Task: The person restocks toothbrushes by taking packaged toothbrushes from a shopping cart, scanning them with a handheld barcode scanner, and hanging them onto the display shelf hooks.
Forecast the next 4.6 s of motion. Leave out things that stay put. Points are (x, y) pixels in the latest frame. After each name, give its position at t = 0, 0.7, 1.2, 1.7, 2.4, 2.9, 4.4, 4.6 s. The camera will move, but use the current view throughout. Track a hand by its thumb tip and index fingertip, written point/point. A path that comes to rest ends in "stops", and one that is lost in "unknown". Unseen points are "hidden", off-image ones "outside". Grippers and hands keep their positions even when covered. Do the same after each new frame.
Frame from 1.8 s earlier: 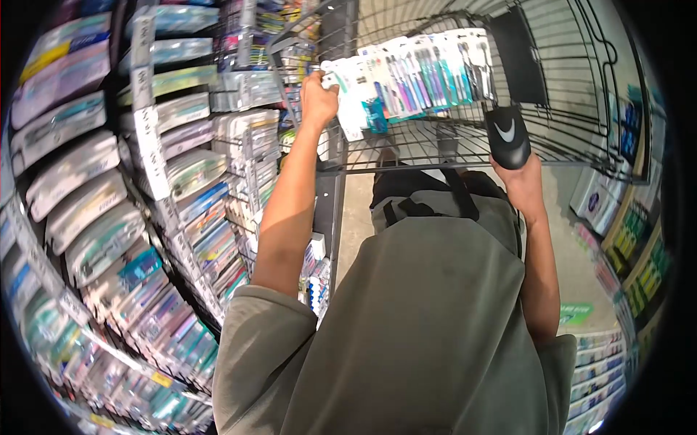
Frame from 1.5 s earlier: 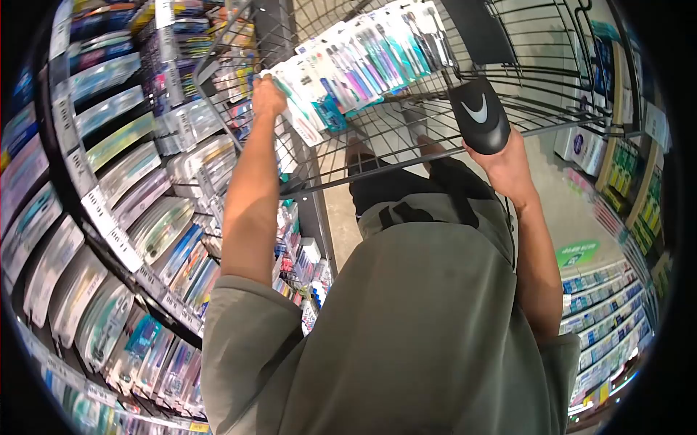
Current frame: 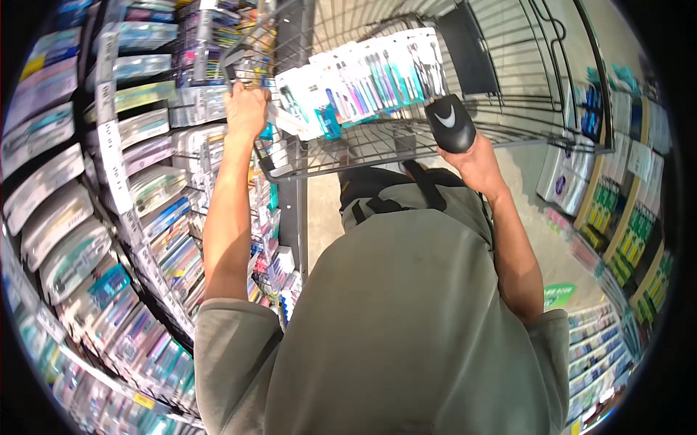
black handheld barcode scanner: (450, 124) (451, 131) (472, 132) (386, 251) (380, 251) (414, 145) (439, 129) (439, 127)
white rectangular toothbrush pack: (278, 115) (303, 248) (300, 242) (200, 265) (215, 260) (225, 234) (64, 243) (63, 242)
left hand: (258, 102)/(262, 100) (264, 201)/(253, 199) (320, 241)/(320, 206) (205, 302)/(200, 214) (234, 305)/(236, 200) (232, 243)/(242, 213) (63, 253)/(63, 252) (61, 250)/(62, 250)
right hand: (441, 152)/(447, 134) (446, 162)/(447, 147) (458, 174)/(463, 147) (406, 291)/(374, 225) (404, 299)/(363, 242) (419, 191)/(413, 154) (436, 158)/(433, 137) (436, 157)/(433, 136)

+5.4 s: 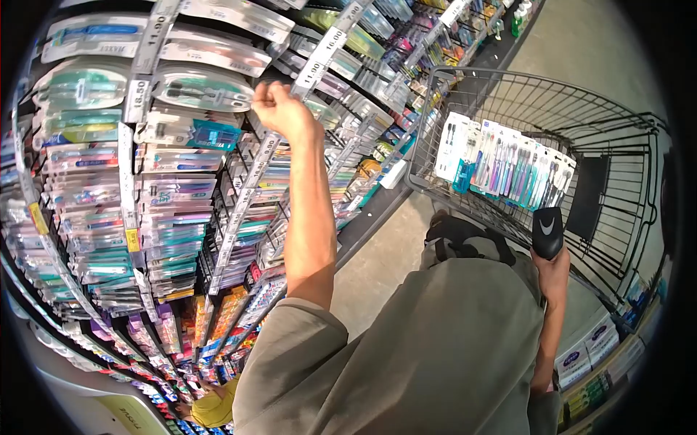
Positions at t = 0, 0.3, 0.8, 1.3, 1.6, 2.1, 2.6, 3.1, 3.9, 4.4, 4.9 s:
black handheld barcode scanner: (548, 232) (554, 234) (554, 238) (553, 238) (554, 236) (552, 234) (554, 222) (558, 207) (488, 253) (491, 240) (513, 232)
oval green and white toothbrush pack: hidden (460, 145) (456, 144) (454, 144) (455, 143) (461, 193) (470, 219) (441, 205) (401, 196) (394, 190) (236, 130)
left hand: (275, 87)/(266, 85) (410, 112)/(402, 102) (462, 143)/(452, 123) (459, 144)/(449, 121) (458, 138)/(449, 123) (463, 178)/(458, 160) (459, 231)/(482, 225) (438, 201)/(450, 185) (396, 187)/(418, 159) (381, 178)/(402, 167) (217, 130)/(230, 124)
right hand: (535, 251)/(544, 234) (540, 250)/(550, 238) (539, 245)/(548, 241) (537, 242)/(549, 238) (537, 244)/(548, 238) (536, 247)/(545, 239) (537, 240)/(543, 238) (536, 236)/(540, 216) (485, 293)/(486, 256) (484, 281)/(490, 243) (502, 267)/(513, 238)

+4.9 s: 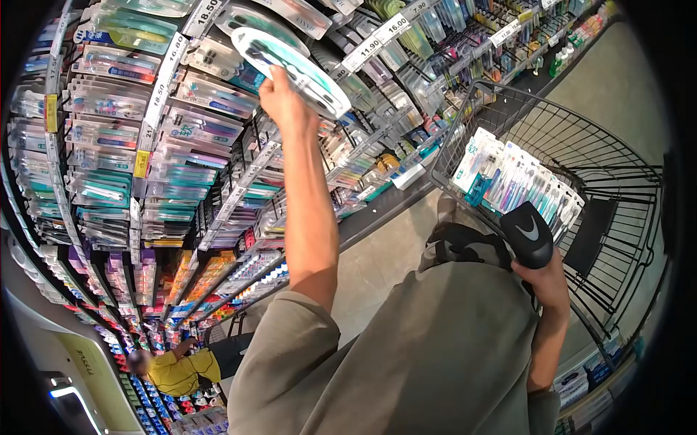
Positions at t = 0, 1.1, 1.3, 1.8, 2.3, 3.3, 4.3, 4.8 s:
black handheld barcode scanner: (527, 235) (530, 232) (540, 235) (567, 253) (561, 258) (562, 256) (550, 255) (524, 271)
oval green and white toothbrush pack: (291, 73) (262, 43) (273, 48) stops
teal and white toothbrush pack: (484, 177) (484, 177) (484, 177) (484, 177) (482, 179) (494, 160) (432, 230) (399, 237)
left hand: (272, 69)/(285, 68) (258, 49)/(250, 57) (272, 57)/(260, 59) (466, 130)/(461, 119) (494, 166)/(486, 152) (508, 151)/(497, 143) (423, 196)/(453, 196) (394, 237)/(406, 222)
right hand: (512, 266)/(525, 243) (516, 261)/(523, 240) (526, 258)/(534, 232) (550, 262)/(554, 262) (543, 261)/(550, 260) (545, 258)/(549, 258) (533, 264)/(540, 261) (504, 280)/(513, 276)

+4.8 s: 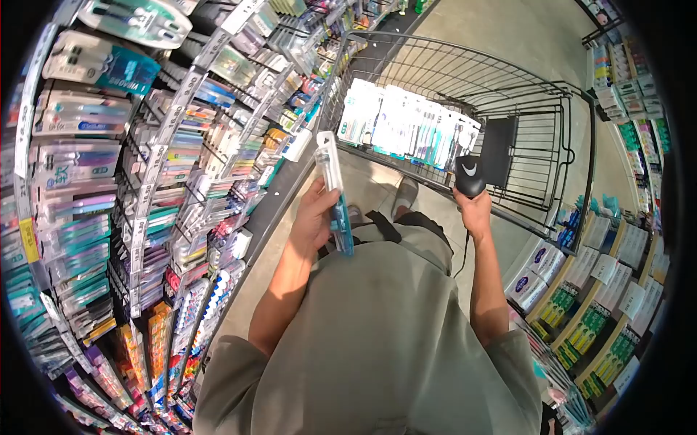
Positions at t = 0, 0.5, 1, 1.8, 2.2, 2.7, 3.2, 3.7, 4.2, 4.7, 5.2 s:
black handheld barcode scanner: (469, 176) (441, 209) (434, 229) (331, 281) (380, 254) (422, 247) (423, 245) (440, 243) (471, 244) (462, 239) (464, 238)
teal and white toothbrush pack: (335, 194) (318, 219) (246, 207) (228, 236) (224, 218) (120, 111) (106, 79) (103, 63) (112, 76) stops
left hand: (338, 192)/(339, 174) (325, 223)/(326, 191) (229, 209)/(257, 183) (205, 251)/(254, 216) (206, 219)/(225, 190) (113, 110)/(103, 107) (88, 66)/(83, 69) (144, 83)/(116, 95) (336, 127)/(326, 115) (365, 153)/(352, 144) (369, 148)/(350, 140)
right hand: (454, 192)/(460, 185) (426, 222)/(433, 215) (413, 244)/(418, 237) (326, 315)/(329, 287) (361, 281)/(370, 267) (405, 262)/(413, 254) (405, 263)/(417, 247) (422, 257)/(433, 244) (453, 255)/(458, 251) (447, 253)/(454, 245) (449, 252)/(455, 245)

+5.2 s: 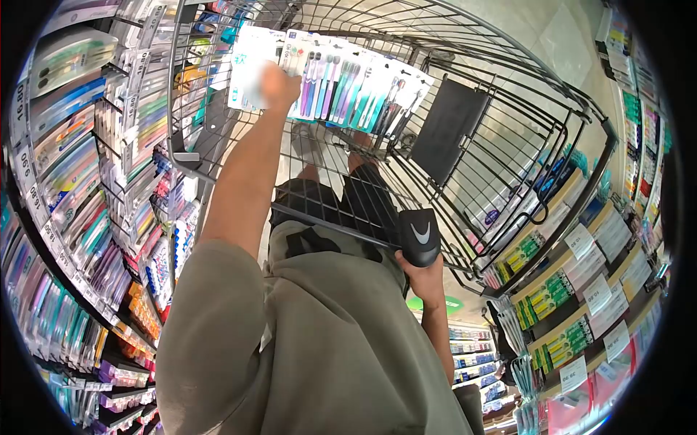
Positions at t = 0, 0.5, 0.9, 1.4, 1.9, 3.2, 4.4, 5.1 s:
black handheld barcode scanner: (419, 236) (418, 236) (409, 251) (302, 307) (253, 308) (390, 248) (403, 237) (386, 278)
wire shopping cart: (387, 114) (387, 114) (387, 114) (387, 114) (387, 114) (387, 114) (375, 118) (363, 186)
white and blue toothbrush pack: (288, 74) (292, 77) (269, 81) (155, 309) (141, 312) hidden hidden hidden
left hand: (300, 79)/(274, 70) (297, 82)/(280, 75) (278, 82)/(270, 68) (142, 254)/(152, 241) (128, 268)/(137, 267) unknown
right hand: (396, 254)/(405, 243) (396, 256)/(404, 243) (384, 269)/(394, 259) (297, 333)/(298, 309) (258, 326)/(252, 307) (366, 257)/(376, 245) (377, 243)/(387, 231) (366, 282)/(372, 275)

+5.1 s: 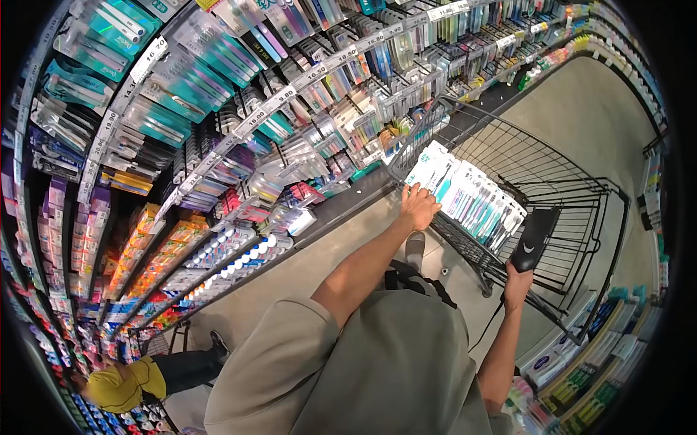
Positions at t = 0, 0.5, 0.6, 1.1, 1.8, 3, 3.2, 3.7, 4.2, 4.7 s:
black handheld barcode scanner: (526, 252) (503, 291) (500, 297) (473, 328) (447, 345) (436, 345) (436, 342) (446, 332) (445, 328) (447, 326)
wire shopping cart: (506, 212) (490, 247) (488, 251) (466, 273) (434, 286) (439, 296) (443, 292) (443, 279) stops
left hand: (437, 207)/(435, 204) (414, 239)/(410, 233) (409, 245)/(404, 239) (386, 272)/(383, 264) (341, 270)/(342, 265) (335, 257)/(337, 250) (337, 254)/(340, 245) (393, 244)/(394, 230) (413, 219)/(413, 206) (417, 212)/(418, 205)
right hand: (509, 261)/(512, 260) (487, 298)/(494, 294) (482, 304)/(489, 300) (454, 332)/(463, 327) (430, 345)/(439, 341) (417, 344)/(426, 343) (418, 341)/(428, 338) (429, 332)/(432, 333) (426, 332)/(434, 331) (429, 330)/(437, 329)

